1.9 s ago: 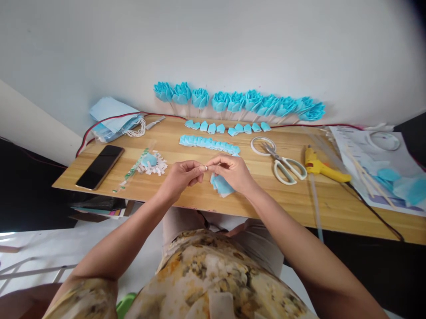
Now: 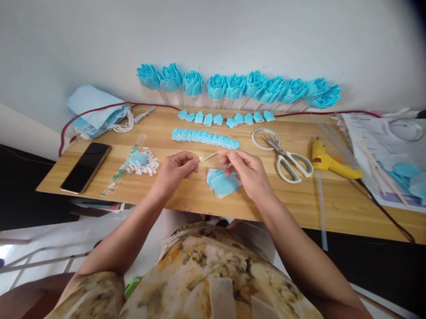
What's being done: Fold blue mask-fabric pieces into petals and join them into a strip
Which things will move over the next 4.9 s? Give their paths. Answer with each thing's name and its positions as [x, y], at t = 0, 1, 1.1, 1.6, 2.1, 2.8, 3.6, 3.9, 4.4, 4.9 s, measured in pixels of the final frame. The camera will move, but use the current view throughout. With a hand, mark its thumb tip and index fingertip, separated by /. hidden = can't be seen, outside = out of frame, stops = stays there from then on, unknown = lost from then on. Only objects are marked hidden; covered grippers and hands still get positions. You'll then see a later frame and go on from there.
tiny white scrap: [200, 159] hidden hidden hidden hidden hidden hidden hidden hidden [168, 159]
left hand: [200, 160]/[197, 166] [167, 151]/[166, 155] [193, 160]/[193, 161] [220, 167]/[221, 171] [136, 146]/[137, 149] [142, 152]/[145, 156] [142, 170]/[155, 171] [149, 173]/[163, 175] [143, 172]/[156, 173] [158, 159]/[168, 161]
right hand: [229, 153]/[219, 154] [221, 157]/[215, 156] [219, 158]/[214, 155] [220, 166]/[216, 160] [246, 167]/[238, 164] [181, 147]/[174, 148] [153, 144]/[154, 148] [148, 145]/[150, 148] [153, 141]/[153, 145] [166, 158]/[173, 161]

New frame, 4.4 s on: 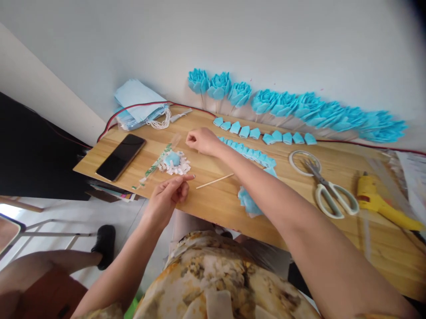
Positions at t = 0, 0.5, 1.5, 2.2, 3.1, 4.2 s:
tiny white scrap: hidden [210, 168] [218, 168] [219, 172] [223, 174] [243, 170]
left hand: [184, 176]/[193, 179] [202, 166]/[208, 169] [217, 170]/[212, 176] [218, 171]/[216, 180] [222, 173]/[218, 176] [230, 177]/[231, 166]
right hand: [188, 143]/[187, 147] [210, 167]/[213, 170] [224, 170]/[218, 173] [222, 170]/[219, 173] [234, 176]/[225, 177] [246, 170]/[242, 175]

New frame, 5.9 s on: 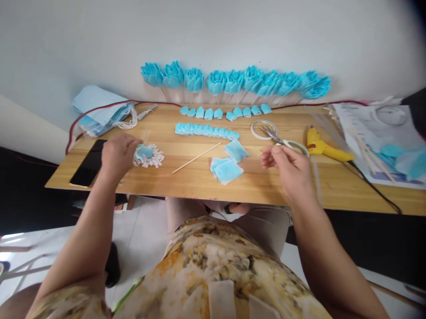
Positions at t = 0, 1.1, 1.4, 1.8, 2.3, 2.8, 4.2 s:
blue and white mask-fabric square: [236, 151] [256, 135] [251, 128] [222, 138] [214, 135] [211, 134] [260, 106]
white-handled scissors: [280, 143] [280, 143] [280, 143] [280, 143] [279, 140] [295, 145] [295, 145]
left hand: [138, 141]/[142, 145] [224, 150]/[227, 152] [232, 143]/[233, 147] [223, 141]/[223, 135] [211, 133]/[210, 127] [208, 130]/[208, 125] [252, 107]/[257, 98]
right hand: [270, 146]/[263, 151] [263, 133]/[264, 134] [256, 128]/[255, 118] [230, 151]/[223, 148] [283, 150]/[283, 144] [339, 158]/[335, 142] [312, 137]/[305, 124]

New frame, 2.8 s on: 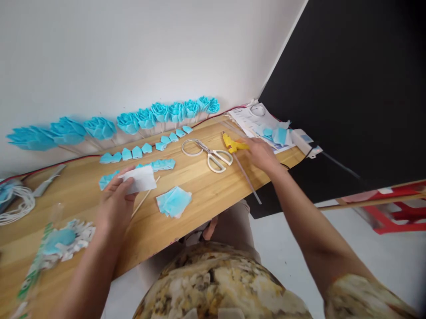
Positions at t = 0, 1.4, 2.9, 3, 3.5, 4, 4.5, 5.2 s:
blue and white mask-fabric square: [140, 179] [176, 135] [116, 187] [118, 186] [68, 189] [103, 207] [63, 186] [68, 198]
strip of joined blue petals: [138, 167] [138, 167] [159, 162] [158, 162] [119, 170] [115, 172] [113, 172] [119, 175]
left hand: [133, 177]/[132, 171] [171, 136]/[171, 128] [128, 174]/[125, 181] [127, 175]/[124, 181] [82, 172]/[77, 182] [113, 182]/[118, 185] [76, 174]/[75, 180] [71, 171]/[71, 178]
right hand: [245, 150]/[239, 140] [223, 144]/[215, 136] [188, 147]/[184, 143] [188, 148]/[183, 144] [176, 151]/[165, 145] [163, 180]/[164, 184] [144, 175]/[136, 161] [167, 159]/[158, 148]

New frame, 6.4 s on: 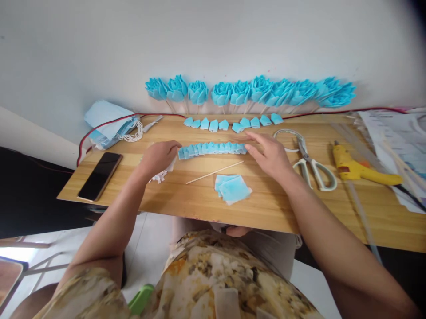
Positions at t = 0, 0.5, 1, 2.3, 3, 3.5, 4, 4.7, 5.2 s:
blue and white mask-fabric square: [171, 165] [180, 158] [185, 154] [205, 152] [212, 156] [181, 176] [204, 155] [233, 141] [235, 146]
strip of joined blue petals: [212, 148] [216, 148] [219, 148] [228, 147] [234, 147] [213, 148] [205, 139] stops
left hand: [175, 146]/[181, 147] [185, 141]/[189, 144] [192, 137]/[196, 141] [217, 137]/[218, 143] [230, 139]/[229, 140] [192, 159]/[193, 157] [208, 135]/[216, 134] [232, 142]/[225, 121] [237, 146]/[231, 150]
right hand: [247, 146]/[242, 133] [248, 145]/[243, 134] [249, 145]/[244, 135] [251, 143]/[245, 134] [253, 144]/[246, 134] [238, 153]/[236, 135] [235, 164]/[235, 165] [241, 135]/[242, 141] [237, 149]/[233, 134]

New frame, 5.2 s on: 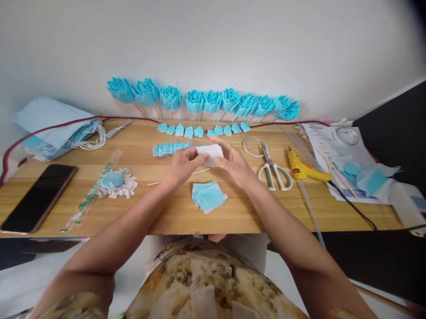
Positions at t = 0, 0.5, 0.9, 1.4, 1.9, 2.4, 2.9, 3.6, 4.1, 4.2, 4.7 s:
blue and white mask-fabric square: [210, 154] [214, 155] [212, 152] [209, 154] [212, 154] [215, 151] [203, 147] [205, 149] stops
left hand: [211, 154]/[206, 158] [210, 152]/[205, 156] [205, 149]/[204, 151] [202, 148]/[202, 144] [200, 141]/[204, 132] [202, 144]/[208, 141] [200, 147]/[203, 138] [206, 150]/[210, 147] [210, 150]/[210, 147] [213, 155]/[211, 147] [202, 151]/[207, 146]
right hand: [211, 159]/[207, 142] [214, 152]/[216, 155] [221, 150]/[220, 149] [221, 151]/[219, 146] [215, 151]/[216, 135] [221, 147]/[222, 132] [227, 144]/[222, 134] [217, 153]/[217, 153] [219, 150]/[220, 152] [220, 149]/[220, 151] [213, 163]/[213, 145]

